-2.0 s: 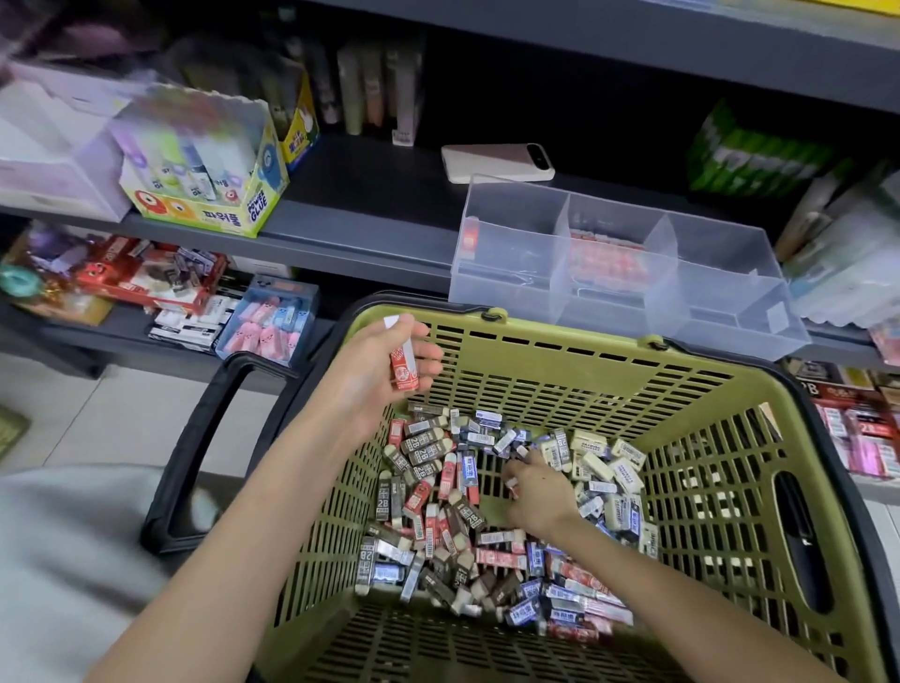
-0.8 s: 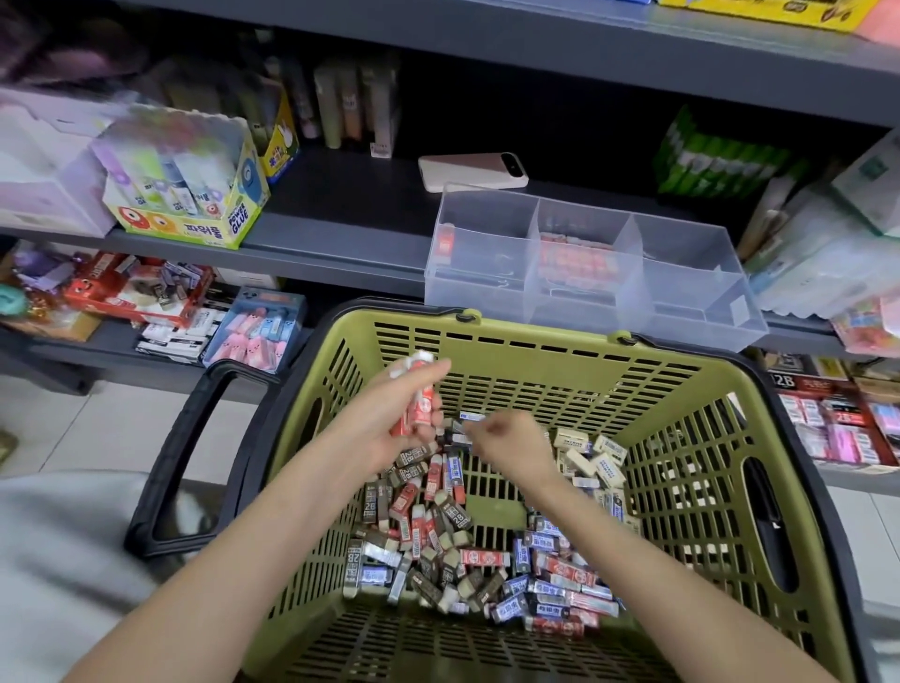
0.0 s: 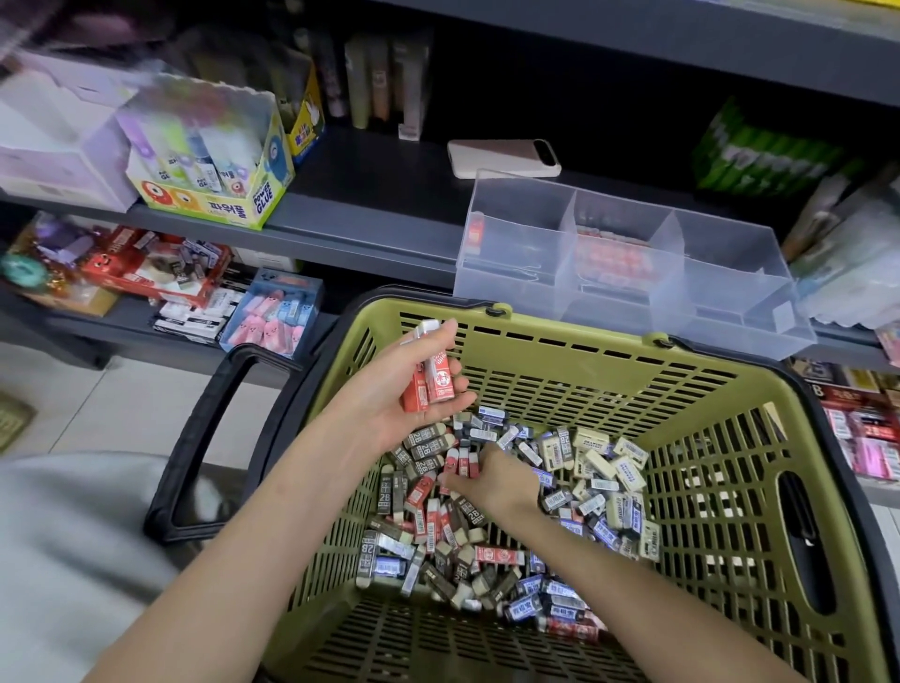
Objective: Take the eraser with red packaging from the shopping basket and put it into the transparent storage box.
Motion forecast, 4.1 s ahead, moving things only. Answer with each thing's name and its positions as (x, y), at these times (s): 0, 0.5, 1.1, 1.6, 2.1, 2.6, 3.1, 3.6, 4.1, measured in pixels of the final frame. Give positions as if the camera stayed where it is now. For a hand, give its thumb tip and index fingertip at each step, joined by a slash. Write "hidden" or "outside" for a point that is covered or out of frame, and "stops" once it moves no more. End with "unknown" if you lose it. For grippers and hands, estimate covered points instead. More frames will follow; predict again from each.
bunch of red-sleeved erasers: (430, 377) (431, 397) (471, 461) (466, 425) (455, 320) (486, 226) (506, 221) (493, 221) (413, 221)
pinkish red-sleeved eraser: (499, 556) (499, 556) (499, 556) (506, 520) (647, 287) (587, 223) (588, 222) (599, 199) hidden
red-sleeved white eraser: hidden hidden hidden hidden hidden hidden hidden (563, 211) (515, 215)
left hand: (463, 326)/(458, 340) (479, 367)/(464, 371) (516, 457)/(501, 439) (506, 425)/(494, 402) (503, 310)/(492, 270) (522, 204)/(503, 177) (535, 185)/(523, 187) (512, 182)/(508, 185) (422, 174)/(420, 179)
right hand: (435, 467)/(482, 470) (471, 470)/(493, 482) (518, 514)/(514, 506) (519, 534)/(517, 528) (641, 273)/(645, 264) (575, 218)/(592, 221) (594, 199)/(580, 208) (568, 231)/(552, 231) (511, 216)/(524, 216)

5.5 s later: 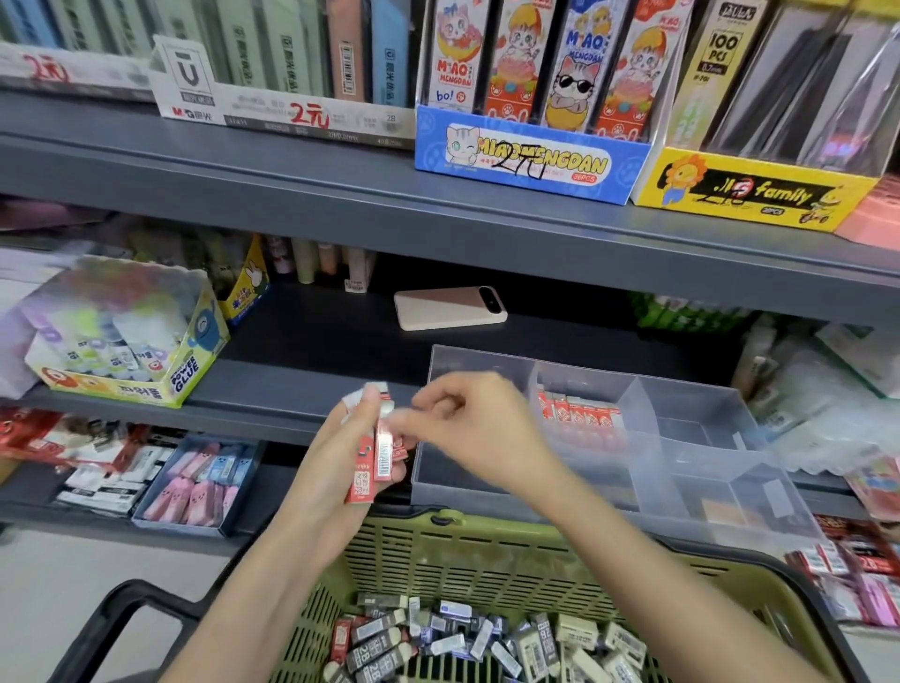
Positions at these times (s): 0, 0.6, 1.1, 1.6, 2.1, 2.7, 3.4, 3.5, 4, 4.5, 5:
bunch of red-sleeved erasers: (371, 451) (371, 442) (372, 444) (374, 459) (375, 435) (419, 446) (434, 422) (443, 419) (466, 407) (411, 414) (390, 409)
red-sleeved white eraser: (384, 444) (481, 393) (466, 404) stops
red-sleeved white eraser: hidden hidden hidden (404, 414) (561, 400) (557, 400) stops
red-sleeved white eraser: hidden hidden hidden hidden hidden (448, 410) (567, 395) (566, 397) (561, 398) stops
red-sleeved white eraser: hidden hidden hidden hidden hidden hidden hidden hidden (493, 407) (581, 371) (498, 403)
left hand: (384, 388)/(402, 400) (371, 387)/(388, 398) (373, 390)/(395, 397) (392, 395)/(411, 408) (375, 367)/(402, 353) (453, 375)/(456, 405) (448, 395)/(448, 371) (463, 395)/(460, 370) (494, 380)/(489, 364) (403, 361)/(433, 369) (388, 385)/(395, 367)
right hand: (382, 412)/(409, 418) (487, 383)/(486, 368) (487, 371)/(487, 379) (403, 400)/(408, 402) (550, 387)/(568, 381) (453, 371)/(448, 385) (577, 380)/(569, 378) (576, 384)/(569, 379) (511, 388)/(518, 396) (562, 372)/(566, 367) (473, 386)/(493, 383)

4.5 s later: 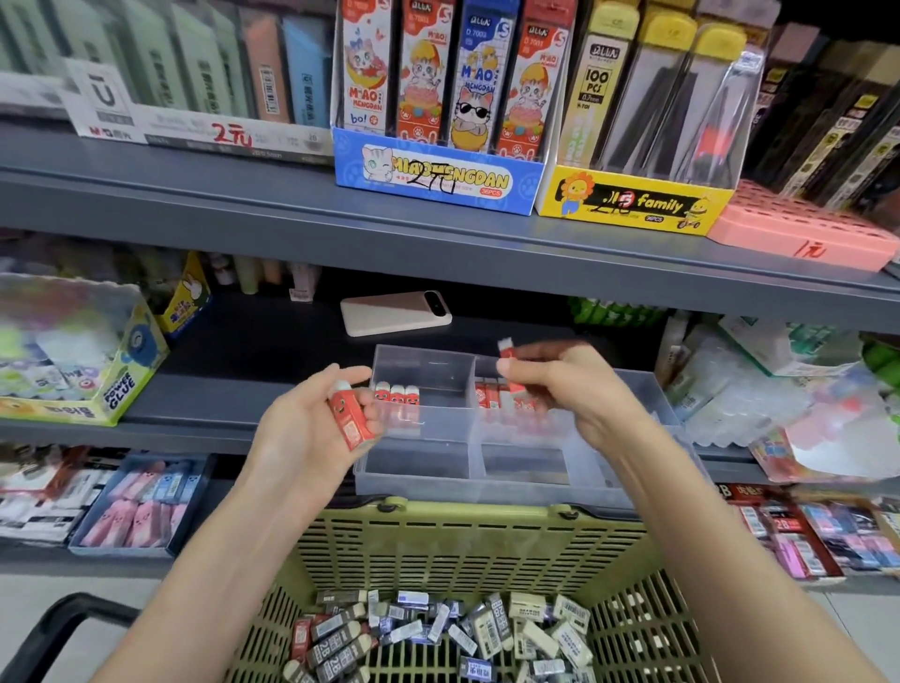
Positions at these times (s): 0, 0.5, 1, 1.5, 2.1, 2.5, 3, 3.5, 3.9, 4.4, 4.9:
bunch of red-sleeved erasers: (350, 415) (330, 412) (327, 415) (424, 377) (460, 398) (460, 411) stops
red-sleeved white eraser: (512, 366) (437, 401) (425, 399) hidden hidden hidden (426, 412) stops
left hand: (342, 365)/(373, 371) (326, 389)/(335, 372) (322, 395)/(323, 378) (431, 363)/(428, 341) (465, 401)/(460, 385) (450, 375)/(448, 364) (307, 535)/(324, 532) (275, 541)/(286, 527) (282, 544)/(293, 528) (277, 548)/(287, 525) (348, 617)/(366, 555)
right hand: (494, 368)/(499, 364) (416, 387)/(435, 383) (438, 385)/(439, 388) (519, 389)/(512, 377) (527, 421)/(517, 403) (536, 431)/(529, 413) outside/(372, 656) outside/(352, 616) outside/(423, 654) (345, 668)/(362, 625) (325, 661)/(327, 662)

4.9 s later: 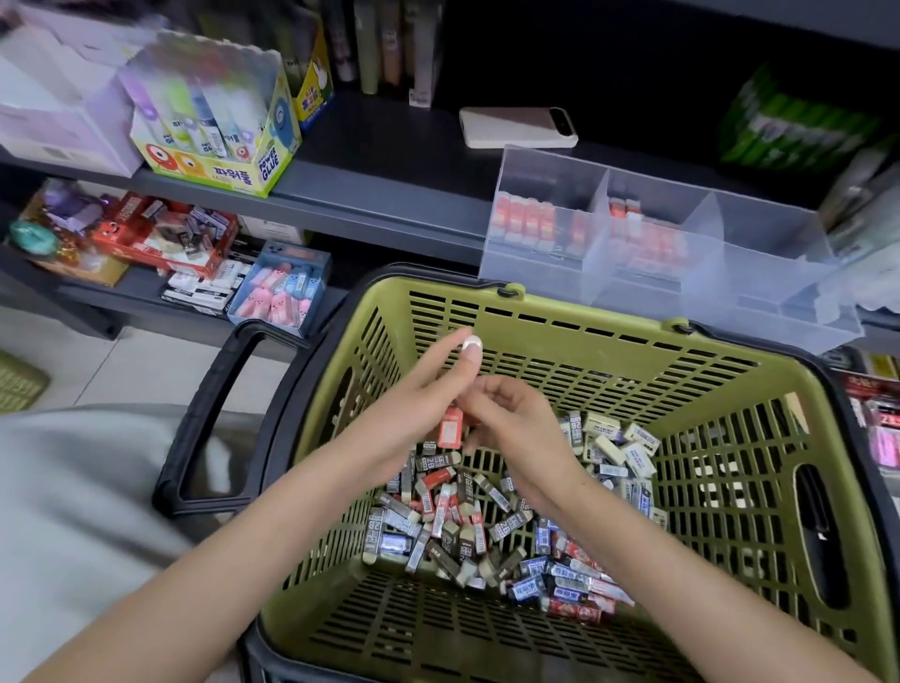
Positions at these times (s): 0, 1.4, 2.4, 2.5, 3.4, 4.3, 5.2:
bunch of red-sleeved erasers: (454, 411) (431, 391) (417, 363) (418, 364) (459, 385) (467, 182) (464, 205)
red-sleeved white eraser: hidden hidden hidden hidden (517, 393) (593, 173) (567, 222)
left hand: (485, 347)/(488, 325) (481, 382)/(466, 367) (453, 354)/(448, 342) (454, 353)/(450, 344) (512, 392)/(487, 355) (498, 169)/(489, 145) (490, 187)/(478, 165)
right hand: (452, 391)/(448, 400) (471, 471)/(480, 478) (399, 497)/(447, 507) (410, 497)/(447, 505) (489, 417)/(484, 426) (592, 172)/(611, 156) (562, 193)/(559, 191)

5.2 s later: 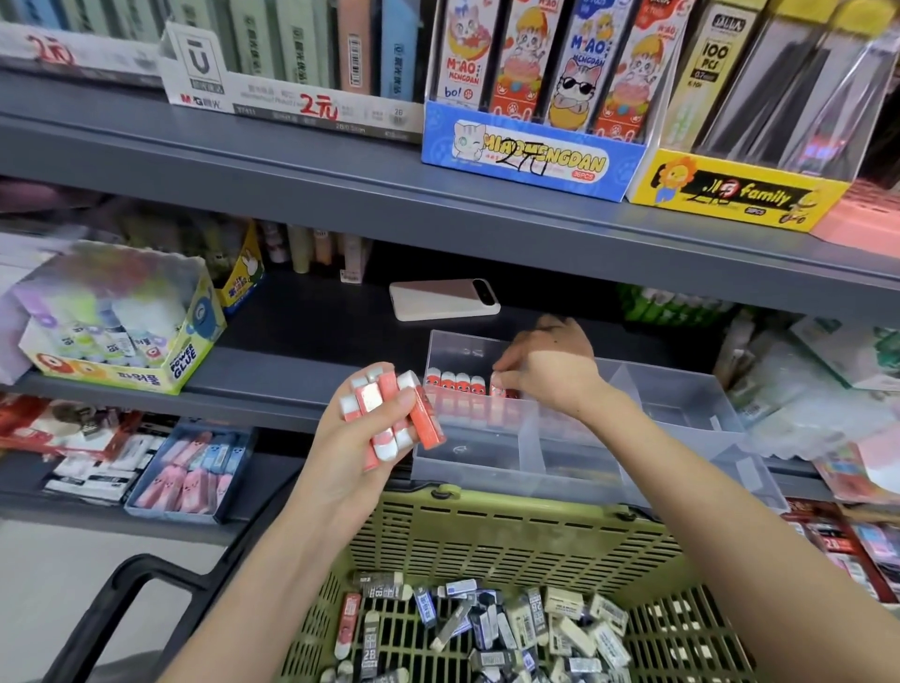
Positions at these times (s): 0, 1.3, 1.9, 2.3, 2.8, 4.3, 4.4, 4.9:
bunch of red-sleeved erasers: (388, 414) (368, 415) (376, 422) (375, 424) (372, 416) (378, 411) (377, 413) (368, 416)
red-sleeved white eraser: hidden hidden (394, 407) (426, 413) (465, 368) (447, 382) stops
red-sleeved white eraser: hidden hidden hidden hidden hidden (446, 450) (478, 399) (470, 379)
left hand: (413, 399)/(401, 369) (377, 369)/(387, 376) (369, 364)/(404, 378) (370, 367)/(394, 385) (370, 366)/(387, 380) (350, 368)/(403, 385) (354, 365)/(395, 382) (377, 377)/(391, 378)
right hand: (490, 368)/(487, 365) (435, 371)/(439, 366) (378, 391)/(372, 378) (427, 425)/(421, 394) (468, 368)/(472, 348) (431, 447)/(426, 437) (468, 399)/(472, 388) (478, 369)/(468, 364)

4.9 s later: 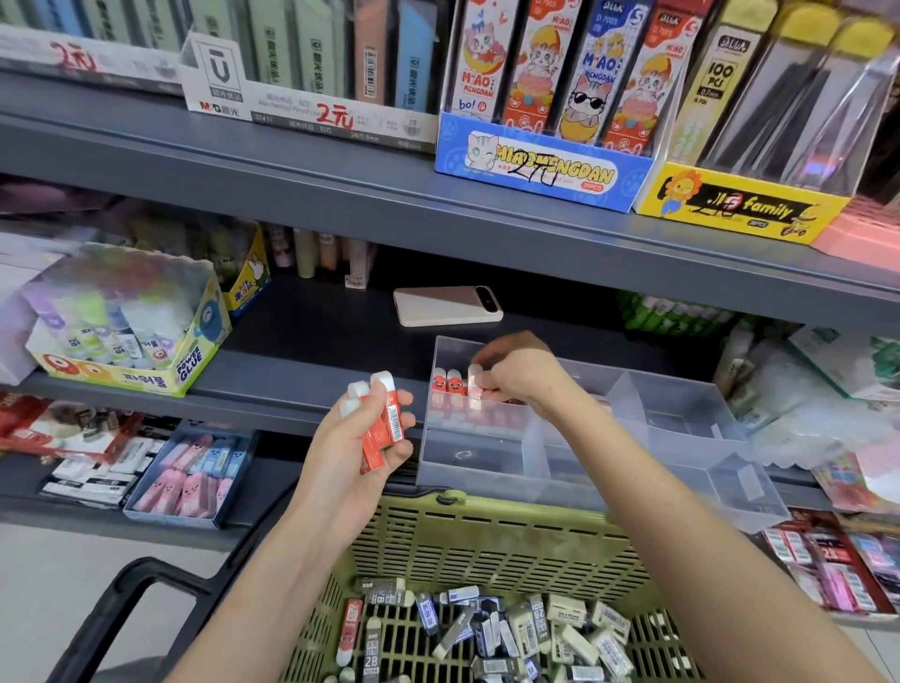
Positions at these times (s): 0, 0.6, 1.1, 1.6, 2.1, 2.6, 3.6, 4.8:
bunch of red-sleeved erasers: (375, 420) (382, 419) (373, 426) (374, 424) (369, 425) (380, 430) (526, 377) (523, 397)
red-sleeved white eraser: hidden hidden (503, 360) (484, 390) stops
red-sleeved white eraser: hidden hidden hidden hidden (417, 396) (504, 387) (497, 391) (497, 391)
left hand: (385, 381)/(399, 383) (397, 383)/(407, 382) (389, 384)/(408, 373) (397, 409)/(384, 400) (434, 411)/(421, 390) (378, 399)/(392, 376) (528, 364)/(527, 347) (521, 394)/(516, 376)
right hand: (483, 375)/(472, 370) (448, 351)/(441, 352) (531, 338)/(513, 330) (492, 376)/(489, 378) (432, 369)/(433, 379) (504, 369)/(499, 372) (606, 424)/(600, 417) (603, 435)/(599, 425)

